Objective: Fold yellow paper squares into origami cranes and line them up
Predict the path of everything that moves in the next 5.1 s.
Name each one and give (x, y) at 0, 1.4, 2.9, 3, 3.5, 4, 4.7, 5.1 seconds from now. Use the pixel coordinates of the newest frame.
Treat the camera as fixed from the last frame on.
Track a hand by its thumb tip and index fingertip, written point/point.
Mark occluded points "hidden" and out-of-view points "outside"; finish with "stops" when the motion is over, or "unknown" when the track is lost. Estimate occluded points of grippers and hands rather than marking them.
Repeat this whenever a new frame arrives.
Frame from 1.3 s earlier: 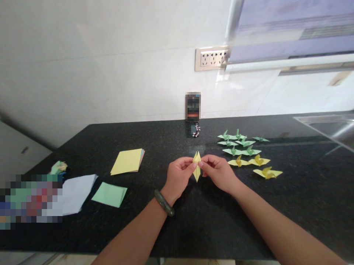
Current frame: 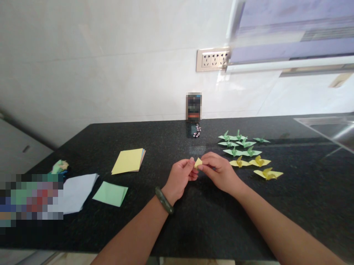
yellow origami paper crane: (198, 163) (202, 174) (200, 173) (199, 170) (199, 165) (194, 163) (195, 166) (196, 161)
left hand: (195, 159)/(197, 166) (201, 163)/(201, 168) (199, 164)/(199, 169) (199, 163)/(199, 165) (198, 164)/(199, 165) (194, 160)/(194, 167) (195, 162)/(194, 169) (198, 161)/(197, 157)
right hand: (201, 166)/(198, 169) (203, 167)/(201, 171) (200, 165)/(202, 173) (201, 163)/(202, 170) (201, 163)/(204, 166) (201, 162)/(199, 157) (200, 164)/(201, 161) (201, 165)/(200, 164)

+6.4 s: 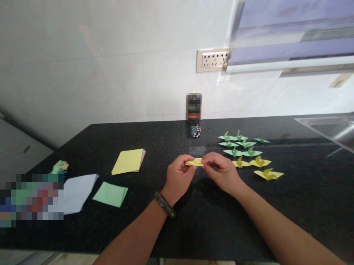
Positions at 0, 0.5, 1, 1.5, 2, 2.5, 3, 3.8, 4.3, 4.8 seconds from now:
left hand: (197, 166)/(195, 161) (202, 169)/(198, 163) (202, 170)/(201, 164) (197, 164)/(199, 162) (194, 165)/(198, 161) (201, 166)/(199, 164) (199, 164)/(197, 166) (196, 161)/(195, 163) (204, 167)/(201, 168) (204, 168)/(201, 169)
right hand: (203, 165)/(202, 165) (201, 170)/(203, 167) (201, 169)/(201, 165) (202, 168)/(200, 165) (202, 168)/(200, 164) (200, 169)/(198, 167) (199, 167)/(199, 167) (198, 167)/(196, 161) (200, 165)/(201, 153) (199, 165)/(202, 171)

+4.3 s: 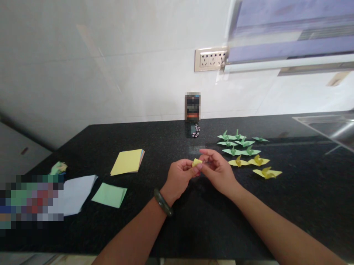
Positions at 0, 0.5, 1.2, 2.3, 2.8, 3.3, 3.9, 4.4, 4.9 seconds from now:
left hand: (202, 167)/(200, 168) (202, 168)/(200, 169) (196, 162)/(193, 168) (199, 165)/(198, 164) (198, 165)/(198, 164) (198, 165)/(198, 165) (200, 166)/(198, 166) (200, 165)/(202, 169) (198, 163)/(199, 170)
right hand: (198, 165)/(200, 153) (197, 164)/(200, 171) (193, 171)/(197, 177) (199, 162)/(205, 160) (200, 161)/(204, 161) (200, 162)/(203, 161) (200, 164)/(200, 164) (202, 166)/(198, 169) (203, 170)/(196, 173)

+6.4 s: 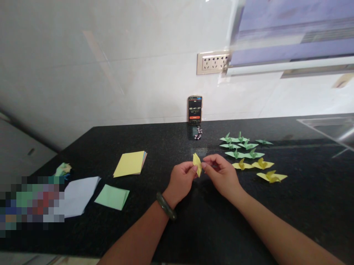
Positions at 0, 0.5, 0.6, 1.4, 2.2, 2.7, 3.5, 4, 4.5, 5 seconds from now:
yellow origami paper crane: (197, 164) (200, 166) (199, 164) (195, 166) (198, 165) (199, 165) (198, 172) stops
right hand: (202, 164)/(203, 162) (203, 165)/(204, 168) (204, 166)/(203, 169) (204, 172)/(198, 175) (199, 167)/(202, 174) (201, 167)/(202, 168) (201, 167)/(202, 169) (202, 168)/(203, 167) (206, 171)/(203, 173) (203, 171)/(203, 173)

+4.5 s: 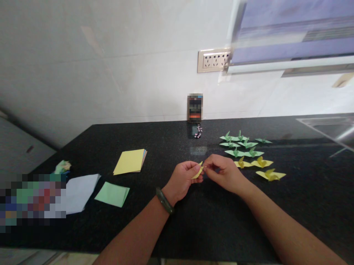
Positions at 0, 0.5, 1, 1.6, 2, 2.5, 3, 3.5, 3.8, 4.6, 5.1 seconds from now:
yellow origami paper crane: (199, 172) (197, 172) (197, 172) (196, 169) (196, 170) (192, 165) (196, 171) (200, 164) (199, 164) (199, 168) (200, 162)
left hand: (204, 166)/(202, 170) (203, 166)/(202, 170) (203, 166)/(204, 170) (200, 163)/(200, 167) (201, 164)/(200, 167) (197, 161)/(195, 168) (200, 162)/(202, 163) (201, 162)/(199, 164) (199, 163)/(197, 161) (200, 164)/(203, 177) (196, 165)/(200, 172)
right hand: (206, 169)/(203, 171) (203, 169)/(203, 171) (203, 167)/(201, 166) (204, 168)/(202, 171) (203, 170)/(201, 173) (204, 170)/(202, 173) (200, 167)/(200, 171) (205, 163)/(205, 169) (207, 159)/(205, 167) (201, 167)/(207, 172) (208, 160)/(207, 168)

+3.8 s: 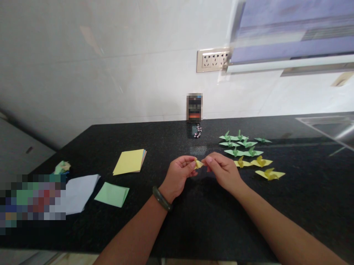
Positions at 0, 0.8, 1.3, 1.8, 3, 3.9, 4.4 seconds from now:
yellow origami paper crane: (199, 164) (198, 168) (200, 162) (200, 162) (205, 158) (202, 157) (245, 180)
left hand: (198, 163)/(197, 161) (199, 164)/(202, 176) (195, 165)/(200, 171) (194, 165)/(198, 172) (194, 163)/(194, 169) (192, 159)/(192, 165) (235, 179)/(231, 182)
right hand: (206, 158)/(204, 166) (200, 166)/(206, 172) (208, 160)/(207, 168) (209, 161)/(209, 170) (212, 157)/(214, 166) (209, 153)/(216, 161) (259, 178)/(268, 187)

